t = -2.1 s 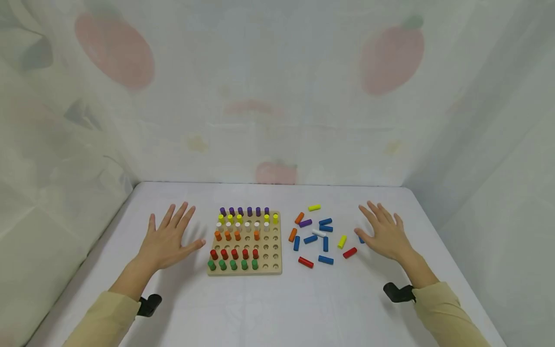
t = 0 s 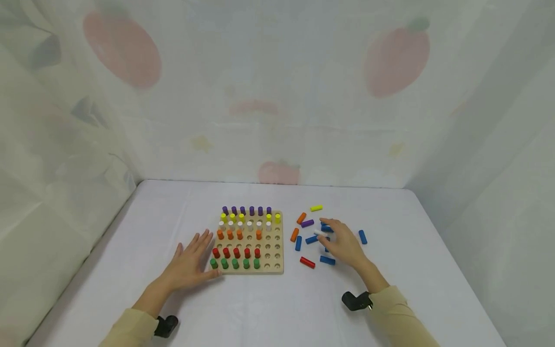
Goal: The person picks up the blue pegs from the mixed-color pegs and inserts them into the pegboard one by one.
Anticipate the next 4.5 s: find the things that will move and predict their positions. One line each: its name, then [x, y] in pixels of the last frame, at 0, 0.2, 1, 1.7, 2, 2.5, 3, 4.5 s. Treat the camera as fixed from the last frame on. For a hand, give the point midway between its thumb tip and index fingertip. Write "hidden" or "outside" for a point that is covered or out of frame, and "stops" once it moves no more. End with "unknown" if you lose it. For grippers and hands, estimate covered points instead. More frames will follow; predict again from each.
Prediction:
blue wooden peg: [298, 244] [298, 244] [298, 244] [298, 240] [299, 240] [299, 241] [298, 240] [297, 228]
right hand: [314, 230] [310, 232] [293, 237] [290, 240] [290, 240] [290, 243] [290, 241] [289, 230]

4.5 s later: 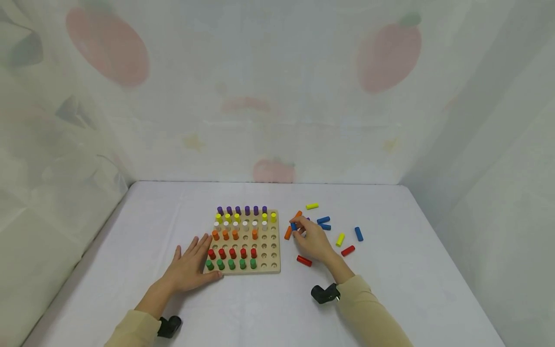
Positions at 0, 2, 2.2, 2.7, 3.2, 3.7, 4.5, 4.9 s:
blue wooden peg: [294, 227] [269, 229] [265, 230] [255, 232] [245, 232] [231, 235] [222, 235] [217, 237]
right hand: [285, 229] [261, 229] [257, 230] [246, 233] [236, 233] [222, 235] [212, 236] [209, 238]

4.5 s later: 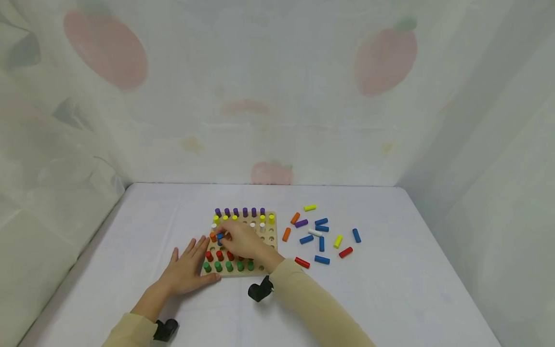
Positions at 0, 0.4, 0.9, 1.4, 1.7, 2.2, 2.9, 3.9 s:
blue wooden peg: [219, 237] [215, 238] [212, 243] stops

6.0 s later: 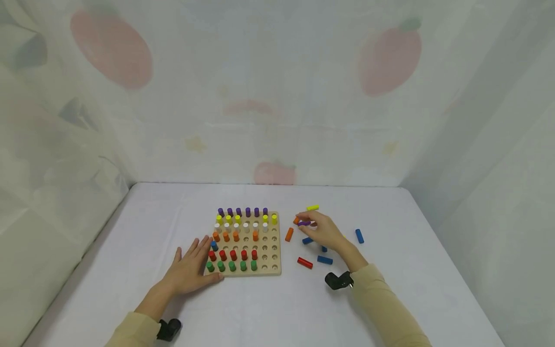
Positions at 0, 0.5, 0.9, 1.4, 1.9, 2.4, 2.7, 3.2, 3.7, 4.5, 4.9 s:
blue wooden peg: [308, 241] [308, 241] [308, 241] [308, 241] [309, 241] [308, 240] [307, 238] [303, 233] [297, 229] [286, 225] [281, 225]
right hand: [292, 224] [299, 230] [300, 236] [301, 240] [301, 243] [301, 243] [299, 241] [295, 237] [290, 232] [278, 227] [272, 228]

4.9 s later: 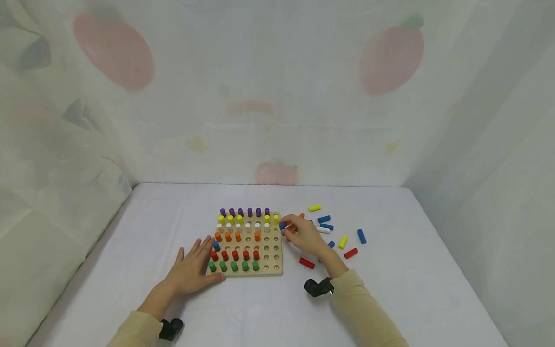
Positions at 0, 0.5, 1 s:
blue wooden peg: [283, 226] [273, 227] [262, 228]
right hand: [274, 229] [265, 229] [254, 229]

